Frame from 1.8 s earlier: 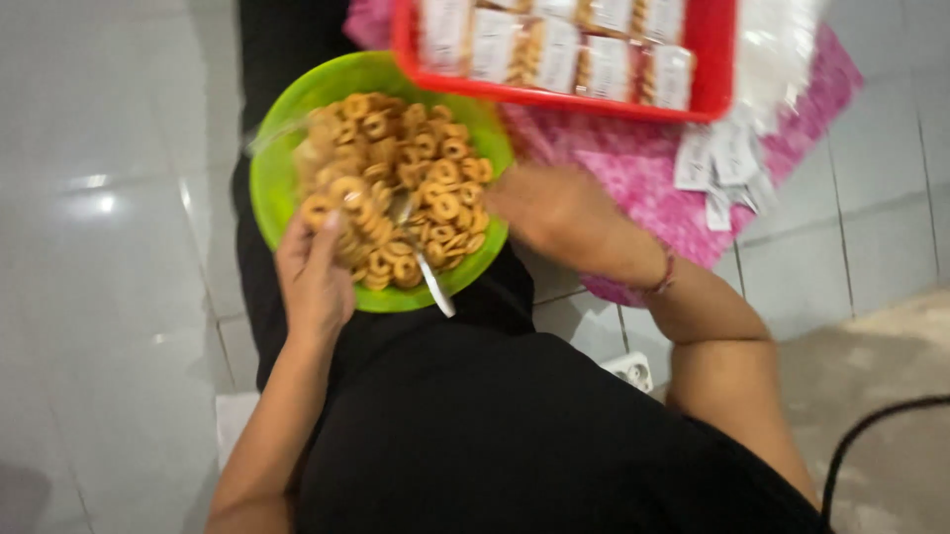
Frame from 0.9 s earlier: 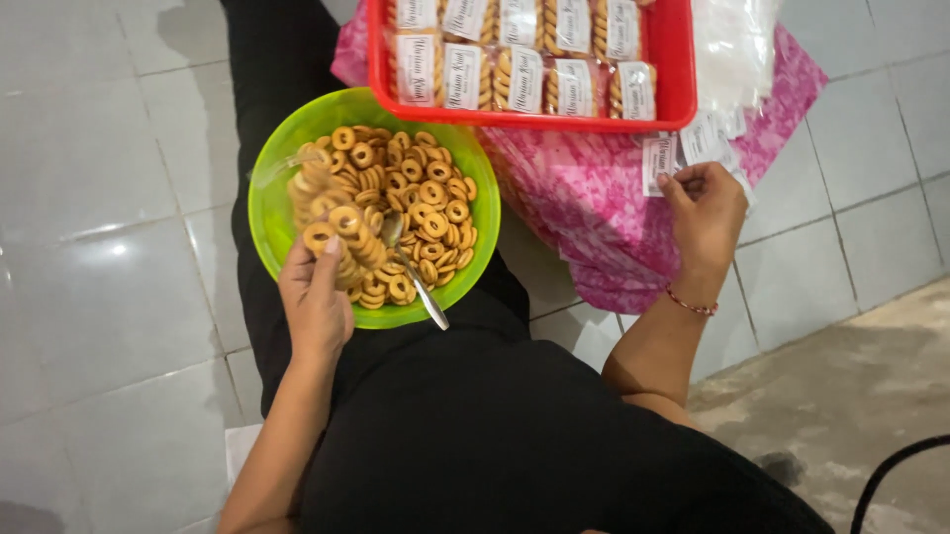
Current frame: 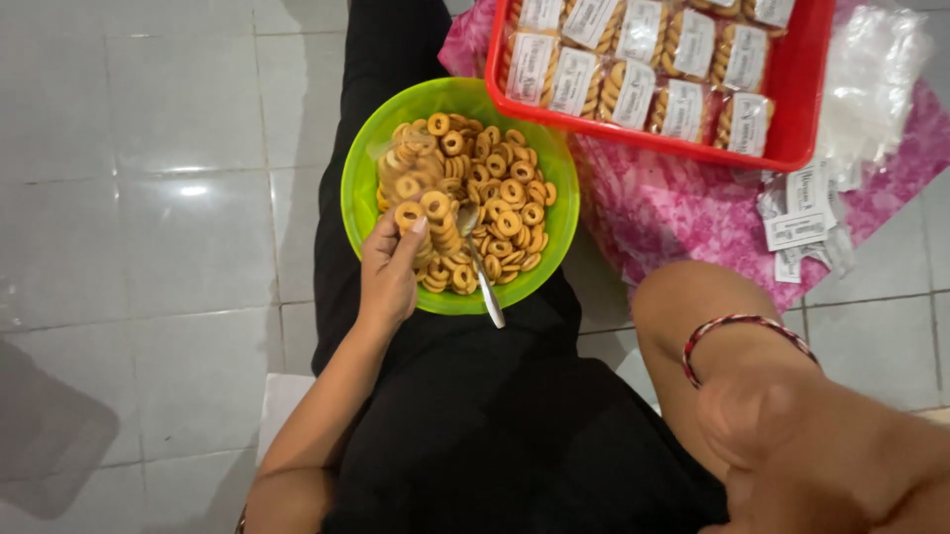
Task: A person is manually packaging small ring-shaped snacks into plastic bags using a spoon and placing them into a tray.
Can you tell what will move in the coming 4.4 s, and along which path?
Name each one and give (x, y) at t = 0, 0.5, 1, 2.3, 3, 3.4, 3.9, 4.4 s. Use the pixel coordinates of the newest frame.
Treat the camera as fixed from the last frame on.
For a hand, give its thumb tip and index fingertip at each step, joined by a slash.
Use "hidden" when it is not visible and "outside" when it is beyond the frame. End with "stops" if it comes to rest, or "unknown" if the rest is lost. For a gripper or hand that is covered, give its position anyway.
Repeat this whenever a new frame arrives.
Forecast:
clear bag filled with ring snacks: (423, 205) (430, 207) (428, 210) (475, 191) (473, 201) (475, 202) stops
white printed paper label: hidden hidden hidden (475, 131) (480, 207) (479, 211) (482, 219) (481, 223)
left hand: (422, 223)/(420, 196) (427, 225)/(427, 199) (425, 224)/(424, 199) (472, 220)/(484, 196) (474, 224)/(476, 181) stops
right hand: (736, 323)/(724, 369) (618, 380)/(619, 397) (664, 419)/(675, 426) (519, 110)/(489, 96) (499, 174)/(478, 181) (496, 186)/(473, 184) (498, 204)/(490, 194) (492, 207)/(490, 201)

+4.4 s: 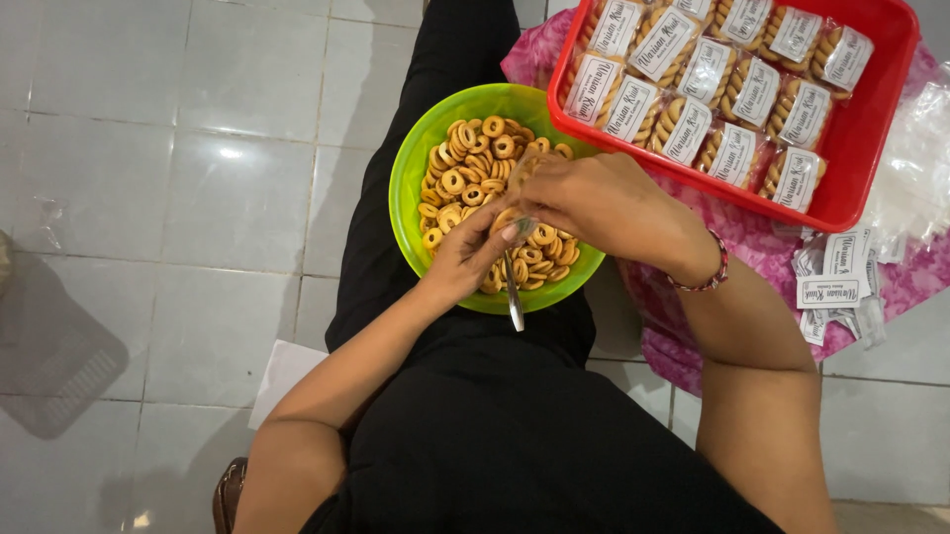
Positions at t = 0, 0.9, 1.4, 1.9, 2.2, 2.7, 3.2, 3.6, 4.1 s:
clear bag filled with ring snacks: (517, 220) (516, 224) (508, 197) (518, 200) (520, 202) (523, 210) (514, 214) (512, 215) (520, 206)
white printed paper label: (525, 228) (520, 232) (511, 215) (519, 219) (521, 223) (525, 228) (515, 228) (513, 228) (520, 215)
left hand: (510, 233)/(520, 195) (511, 234)/(522, 197) (495, 201)/(513, 183) (505, 200)/(519, 192) (508, 197)/(526, 193) (526, 213)/(523, 195) (511, 210)/(509, 202) (501, 204)/(502, 199) (508, 199)/(505, 190)
right hand: (536, 217)/(536, 212) (530, 219)/(525, 212) (548, 120)/(556, 109) (515, 222)/(524, 154) (522, 202)/(528, 180) (538, 209)/(539, 200) (527, 214)/(525, 195) (536, 203)/(531, 192) (542, 205)/(538, 181)

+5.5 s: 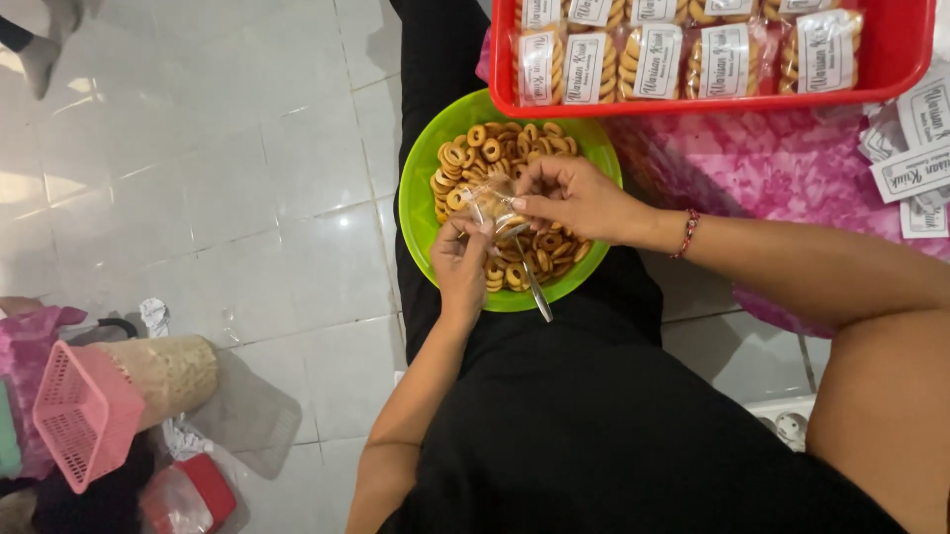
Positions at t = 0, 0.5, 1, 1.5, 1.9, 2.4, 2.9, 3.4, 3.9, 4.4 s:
clear bag filled with ring snacks: (497, 215) (510, 226) (502, 218) (479, 123) outside outside outside outside outside outside
white printed paper label: hidden hidden (505, 219) (487, 118) outside outside outside outside outside outside
left hand: (485, 223)/(476, 234) (524, 241)/(508, 209) (525, 224)/(517, 225) (477, 224)/(495, 215) (482, 228)/(494, 217) (487, 227)/(502, 218) (488, 229)/(503, 221) (485, 228)/(501, 218) (488, 227)/(501, 217) (494, 225)/(507, 212)
right hand: (522, 202)/(522, 193) (528, 195)/(517, 191) (529, 233)/(511, 154) (615, 92)/outside outside outside outside outside outside outside

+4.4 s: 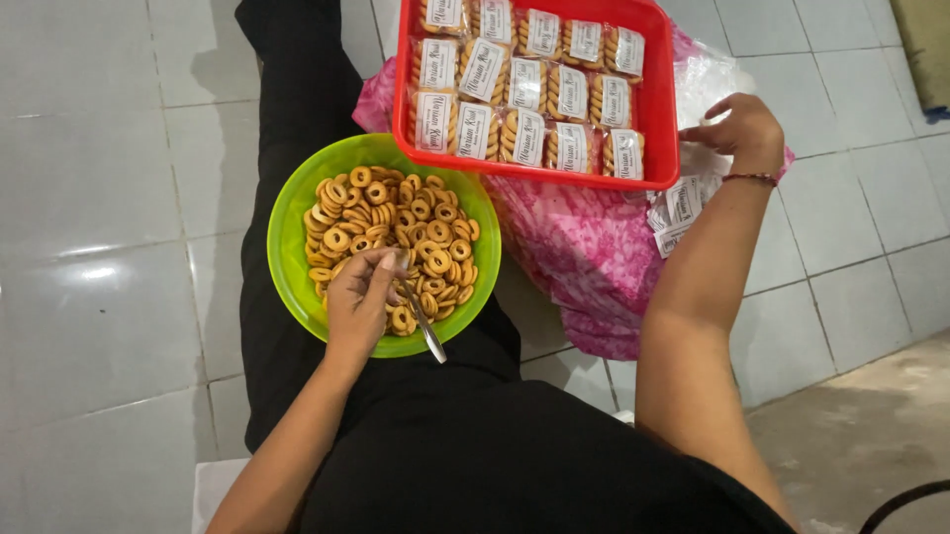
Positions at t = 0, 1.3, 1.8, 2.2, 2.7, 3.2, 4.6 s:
clear plastic bag: hidden (374, 231) (385, 284) (394, 304) (395, 279) (396, 292) (409, 272)
left hand: (388, 262)/(398, 252) (343, 233)/(360, 215) (391, 244)/(395, 235) (416, 264)/(402, 270) (412, 259)/(410, 247) (415, 265)/(411, 248) (401, 257)/(411, 235)
right hand: (688, 140)/(713, 122) (399, 233)/(390, 223) (406, 244)/(394, 207) (407, 253)/(395, 235) (409, 240)/(398, 215) (414, 262)/(404, 258) (425, 233)/(423, 225)

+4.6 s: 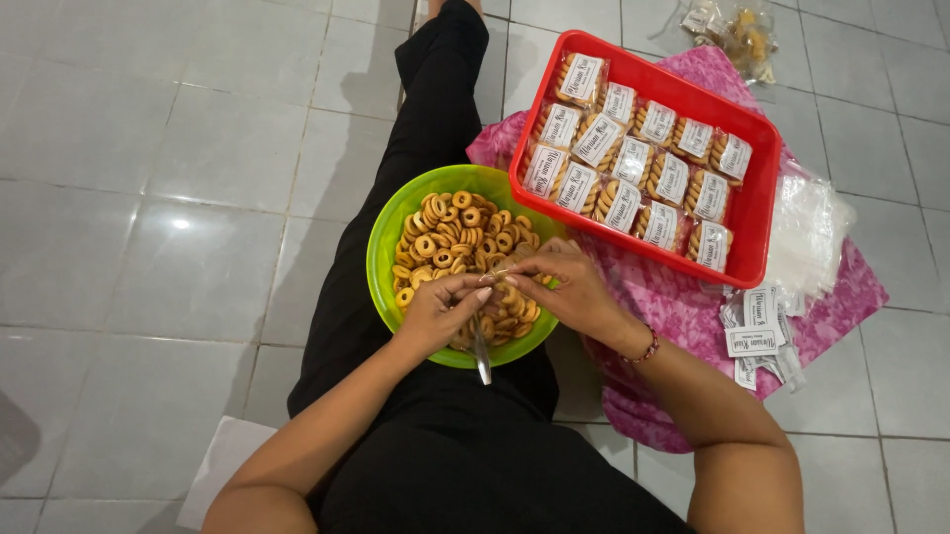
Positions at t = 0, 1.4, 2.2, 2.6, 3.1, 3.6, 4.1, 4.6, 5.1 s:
metal spoon: (479, 341) (479, 341) (479, 341) (479, 341) (479, 341) (471, 361) (501, 307) (529, 257) (523, 260)
clear plastic bag: (487, 310) (482, 319) (474, 326) (485, 306) (476, 287) (459, 268) (448, 270) stops
left hand: (484, 295)/(496, 280) (477, 293)/(489, 282) (480, 302)/(496, 289) (480, 302)/(485, 278) (474, 299)/(474, 274) (449, 280)/(446, 260) (441, 280)/(436, 261) (444, 286)/(437, 268) (445, 290)/(439, 270)
right hand: (511, 280)/(511, 272) (507, 286)/(504, 278) (498, 290)/(494, 277) (507, 266)/(504, 243) (497, 292)/(490, 258) (487, 379)/(461, 367) (493, 341)/(477, 326) (542, 244)/(533, 230) (540, 245)/(531, 234)

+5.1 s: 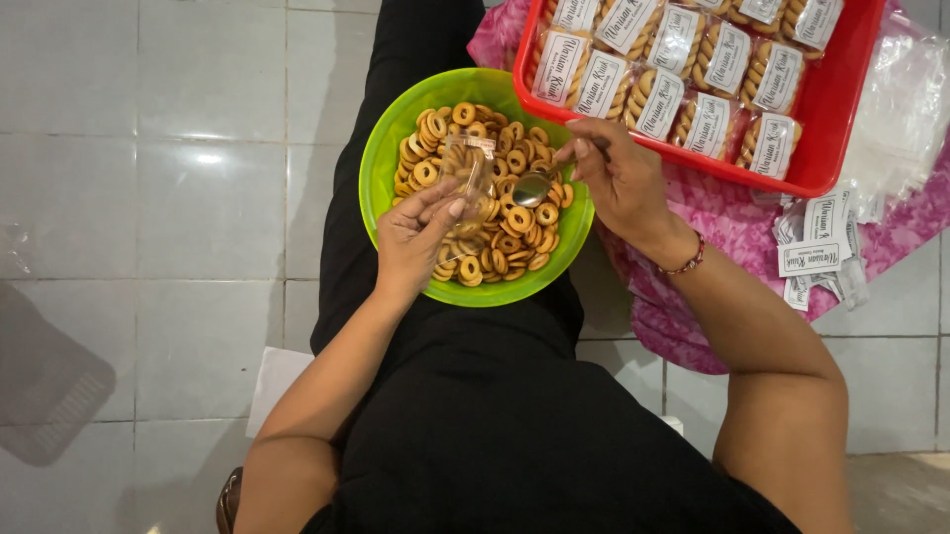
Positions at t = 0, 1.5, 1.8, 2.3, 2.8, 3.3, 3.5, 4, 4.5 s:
metal spoon: (555, 172) (530, 206) (535, 202) (550, 201) (610, 130) (553, 184) (548, 163) (539, 155) (533, 165)
clear plastic bag: (466, 185) (464, 186) (464, 186) (473, 191) (496, 199) (499, 196) (498, 176) (489, 168) (498, 172)
ring-shaped snack: hidden hidden (497, 262) (493, 261) (520, 156) (488, 229) (481, 207) (470, 194) (468, 206)
left hand: (464, 203)/(456, 176) (460, 203)/(454, 178) (461, 204)/(455, 179) (467, 207)/(460, 181) (479, 227)/(484, 204) (455, 209)/(469, 191) (435, 208)/(465, 189) (453, 202)/(458, 175) (448, 193)/(460, 167)
right hand: (581, 142)/(570, 126) (543, 184)/(536, 172) (553, 153)/(546, 148) (587, 136)/(575, 127) (668, 100)/(669, 82) (598, 152)/(585, 143) (614, 138)/(597, 132) (612, 156)/(593, 153) (597, 160)/(578, 159)

